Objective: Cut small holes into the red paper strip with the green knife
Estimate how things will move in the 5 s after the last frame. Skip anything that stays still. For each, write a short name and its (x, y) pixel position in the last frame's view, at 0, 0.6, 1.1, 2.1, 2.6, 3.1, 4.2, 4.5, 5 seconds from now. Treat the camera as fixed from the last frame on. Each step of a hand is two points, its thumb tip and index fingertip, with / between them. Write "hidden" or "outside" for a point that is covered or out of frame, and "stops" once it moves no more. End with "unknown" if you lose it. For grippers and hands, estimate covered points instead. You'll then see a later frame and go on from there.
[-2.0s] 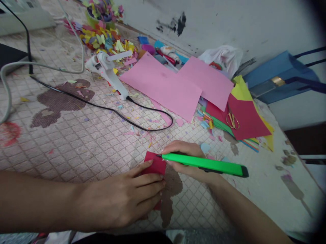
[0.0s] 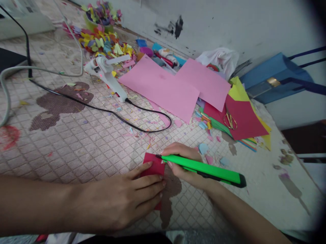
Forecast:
green utility knife: (202, 167) (202, 169) (201, 171) (201, 169) (202, 174) (204, 169) (202, 170) (201, 171) (202, 174)
left hand: (147, 210)/(163, 199) (148, 210)/(163, 200) (148, 210)/(164, 199) (148, 209)/(164, 198) (149, 209)/(164, 198) (149, 212)/(165, 198) (149, 213)/(164, 197) (150, 213)/(164, 197) (148, 201)/(165, 197)

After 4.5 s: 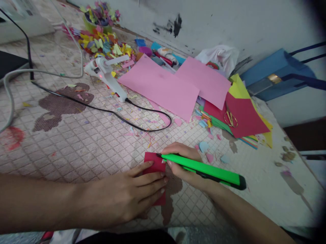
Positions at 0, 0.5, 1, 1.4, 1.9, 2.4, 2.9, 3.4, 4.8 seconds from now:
green utility knife: (201, 168) (202, 171) (203, 170) (202, 171) (207, 167) (209, 169) (204, 173) (202, 173) (201, 172)
left hand: (151, 210)/(165, 195) (149, 198)/(166, 194) (150, 198)/(164, 194) (150, 198)/(165, 195) (151, 202)/(167, 194) (152, 193)/(165, 195) stops
right hand: (169, 160)/(162, 156) (169, 162)/(160, 157) (170, 160)/(162, 157) (169, 161)/(162, 156) (172, 159)/(166, 153) (174, 155)/(167, 150) (170, 162)/(163, 157) (168, 162)/(159, 158) (167, 163)/(160, 157)

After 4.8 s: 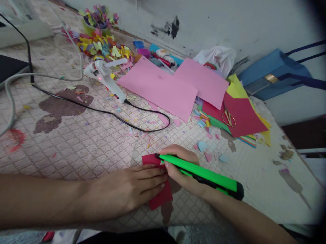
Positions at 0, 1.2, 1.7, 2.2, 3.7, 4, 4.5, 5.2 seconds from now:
left hand: (152, 194)/(165, 190) (151, 195)/(167, 190) (150, 194)/(169, 190) (150, 196)/(168, 191) (151, 199)/(166, 192) (152, 202)/(167, 192) (154, 216)/(169, 189) (154, 215)/(168, 188)

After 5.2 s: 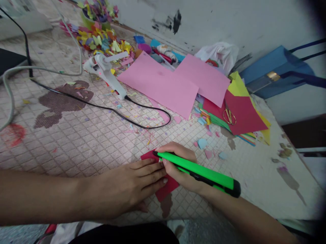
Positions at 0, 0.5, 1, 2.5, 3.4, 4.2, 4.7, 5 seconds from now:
green utility knife: (197, 170) (211, 167) (211, 168) (198, 175) (191, 164) (193, 167) (191, 168) (190, 169)
small red paper strip: (159, 174) (161, 173) (160, 172) (159, 165) stops
left hand: (154, 209)/(168, 184) (154, 211)/(170, 183) (151, 209)/(156, 204) (150, 150)/(149, 152) (141, 168)/(151, 157) (141, 168)/(146, 155) stops
right hand: (164, 158)/(157, 155) (173, 154)/(168, 147) (174, 155)/(168, 148) (162, 174)/(154, 174) (160, 166)/(150, 161) (161, 166)/(152, 162) (159, 168)/(150, 164) (157, 167)/(148, 164)

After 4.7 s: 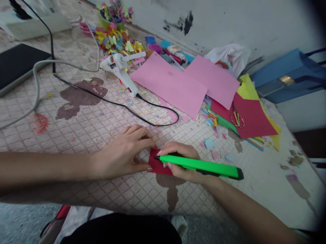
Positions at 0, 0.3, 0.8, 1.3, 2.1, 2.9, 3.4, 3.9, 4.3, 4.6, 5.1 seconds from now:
green utility knife: (199, 165) (199, 165) (198, 166) (198, 166) (200, 168) (199, 169) (202, 170) (200, 170) (200, 172) (199, 177) (201, 174)

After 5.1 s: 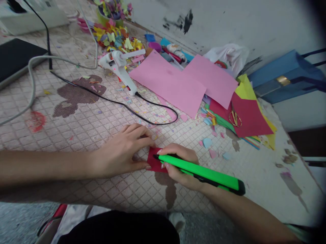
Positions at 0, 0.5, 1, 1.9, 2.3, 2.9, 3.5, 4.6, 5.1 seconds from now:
green utility knife: (199, 171) (198, 172) (203, 176) (199, 180) (201, 165) (206, 174) (202, 181) (202, 168) (202, 167)
left hand: (149, 162)/(153, 150) (149, 162)/(153, 150) (149, 162)/(153, 150) (150, 163)/(153, 150) (148, 164)/(157, 147) (148, 168)/(154, 150) (148, 168)/(154, 154) (149, 169)/(155, 153) (154, 153)/(153, 153)
right hand: (166, 161)/(159, 157) (166, 161)/(157, 158) (166, 163)/(160, 158) (163, 164)/(156, 159) (168, 159)/(163, 153) (170, 164)/(163, 159) (167, 169)/(159, 164) (169, 164)/(163, 158) (170, 167)/(163, 162)

